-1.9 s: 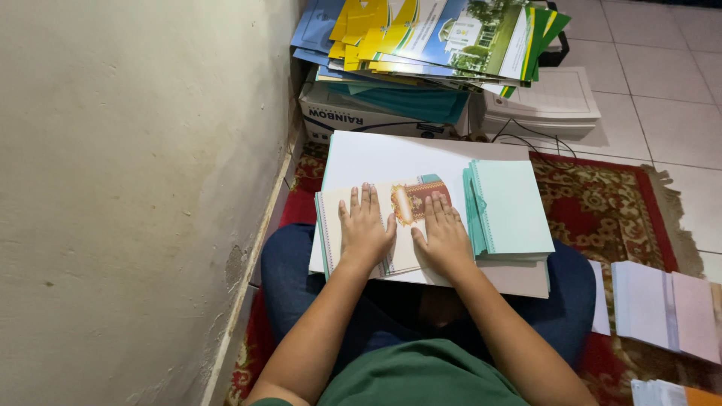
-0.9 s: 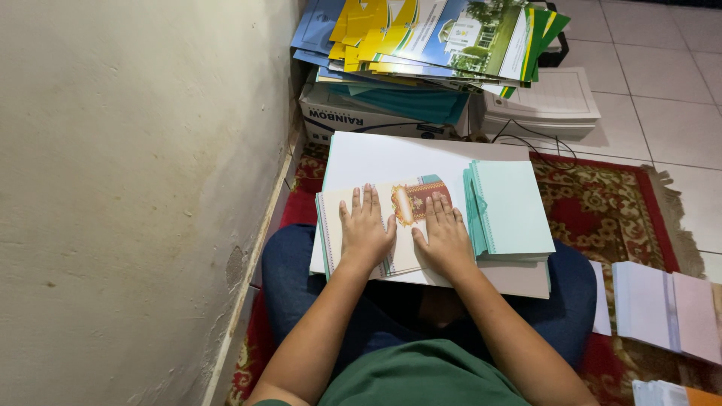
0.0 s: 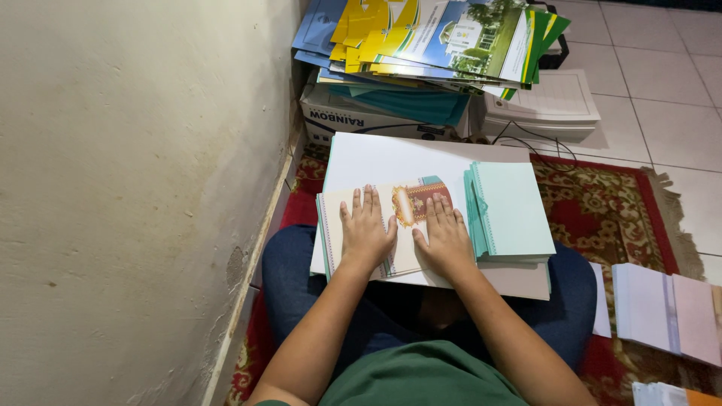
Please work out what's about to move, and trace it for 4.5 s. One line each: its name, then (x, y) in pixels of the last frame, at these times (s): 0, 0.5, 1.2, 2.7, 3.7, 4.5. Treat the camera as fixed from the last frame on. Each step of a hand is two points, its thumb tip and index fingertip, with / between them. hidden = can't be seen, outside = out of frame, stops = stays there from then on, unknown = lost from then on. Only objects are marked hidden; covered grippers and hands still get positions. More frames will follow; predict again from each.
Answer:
left hand: (394, 216)/(375, 191) (395, 218)/(376, 192) (398, 222)/(379, 195) (403, 234)/(390, 206) stops
right hand: (414, 231)/(428, 202) (408, 217)/(423, 190) (411, 229)/(425, 199) stops

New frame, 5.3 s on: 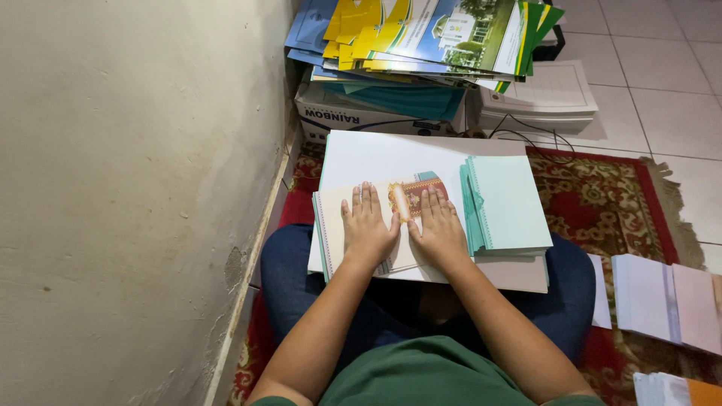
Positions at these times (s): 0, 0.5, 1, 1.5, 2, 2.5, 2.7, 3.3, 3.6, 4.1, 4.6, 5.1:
cream and teal invitation card: (508, 202) (508, 202) (508, 202) (508, 202) (508, 202) (508, 204) (508, 203) (482, 175) (413, 203) (379, 224) stops
left hand: (397, 212)/(373, 189) (398, 227)/(379, 200) (397, 227)/(379, 199) (397, 228)/(379, 200) (397, 229)/(379, 200) (396, 229)/(379, 200) (396, 229)/(378, 200) (386, 227)/(378, 204) (336, 202)/(353, 198) (386, 232)/(379, 208) (381, 228)/(375, 208) (383, 226)/(376, 203)
right hand: (409, 223)/(423, 193) (407, 220)/(424, 192) (402, 214)/(419, 189) (401, 216)/(421, 190) (416, 249)/(436, 223) (471, 220)/(491, 202) (475, 214)/(492, 202) (529, 188)/(514, 190) (481, 204)/(470, 199) (420, 220)/(425, 203) (422, 230)/(430, 199) (445, 226)/(444, 209)

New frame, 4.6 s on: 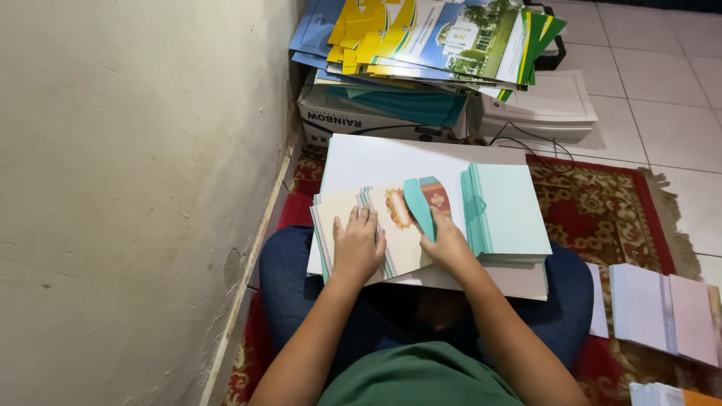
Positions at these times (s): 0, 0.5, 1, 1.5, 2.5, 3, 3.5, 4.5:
right hand: (423, 236)/(432, 205) (447, 233)/(446, 216) (432, 231)/(445, 213) (409, 233)/(424, 205) (398, 210)/(409, 184) (400, 217)/(413, 193) (402, 221)/(414, 196) (397, 212)/(411, 188)

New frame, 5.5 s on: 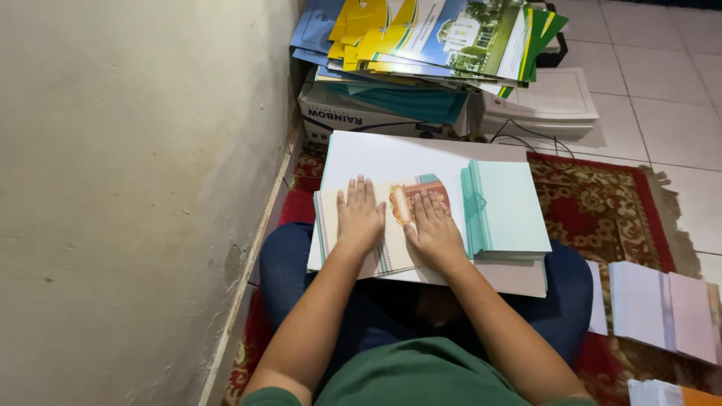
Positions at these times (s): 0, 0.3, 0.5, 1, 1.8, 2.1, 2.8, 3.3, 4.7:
stack of cream invitation cards: (388, 230) (388, 230) (388, 230) (388, 230) (388, 230) (388, 230) (388, 230) (381, 230) (379, 208)
cream and teal invitation card: (388, 228) (388, 228) (388, 228) (388, 228) (388, 228) (388, 228) (388, 228) (381, 228) (379, 206)
left hand: (384, 201)/(369, 182) (391, 222)/(375, 198) (391, 231)/(377, 204) (387, 214)/(371, 192) (381, 201)/(363, 182) (384, 211)/(373, 190) (382, 230)/(374, 205) (338, 224)/(301, 204) (323, 214)/(315, 204)
right hand: (405, 226)/(416, 198) (404, 225)/(415, 195) (398, 213)/(412, 188) (401, 223)/(414, 195) (404, 228)/(418, 200) (399, 213)/(416, 189) (407, 224)/(428, 198) (407, 225)/(427, 197) (427, 207)/(431, 192)

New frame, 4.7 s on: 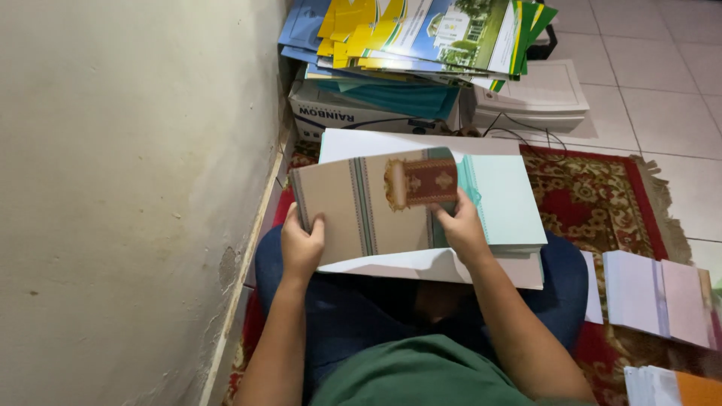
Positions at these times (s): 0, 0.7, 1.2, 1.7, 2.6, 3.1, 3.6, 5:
stack of cream invitation cards: (378, 208) (376, 225) stops
cream and teal invitation card: (378, 205) (376, 223) stops
left hand: (321, 215)/(313, 205) (370, 225)/(363, 202) (371, 226)/(363, 202) (373, 226)/(362, 201) (374, 226)/(362, 201) (374, 201)/(354, 181) (382, 233)/(368, 207) (380, 235)/(365, 208)
right hand: (426, 205)/(430, 190) (423, 217)/(439, 188) (404, 226)/(406, 200) (391, 218)/(404, 191) (393, 234)/(402, 201) (393, 235)/(403, 202) (390, 226)/(402, 196) (471, 215)/(473, 213)

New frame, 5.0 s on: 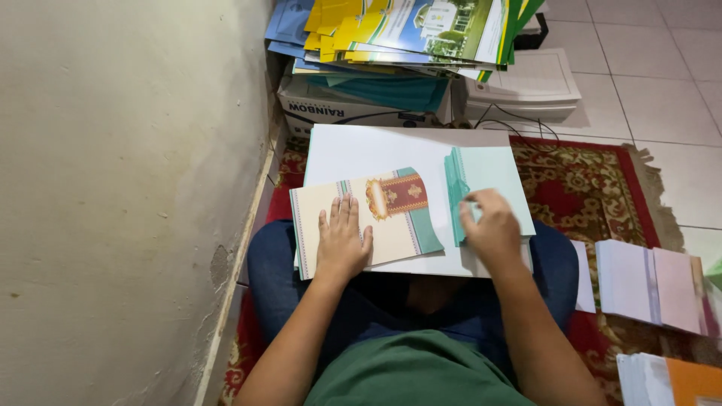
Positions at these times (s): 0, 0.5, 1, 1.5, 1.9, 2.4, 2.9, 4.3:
cream and teal invitation card: (493, 191) (493, 191) (488, 194) (489, 195) (487, 193) (488, 194) (489, 193) (361, 221)
right hand: (460, 207)/(463, 205) (466, 211)/(483, 212) (464, 207)/(480, 209) (465, 211)/(474, 220) (460, 215)/(477, 204) (454, 204)/(470, 203) (468, 190)/(472, 197) (402, 230)/(419, 198)

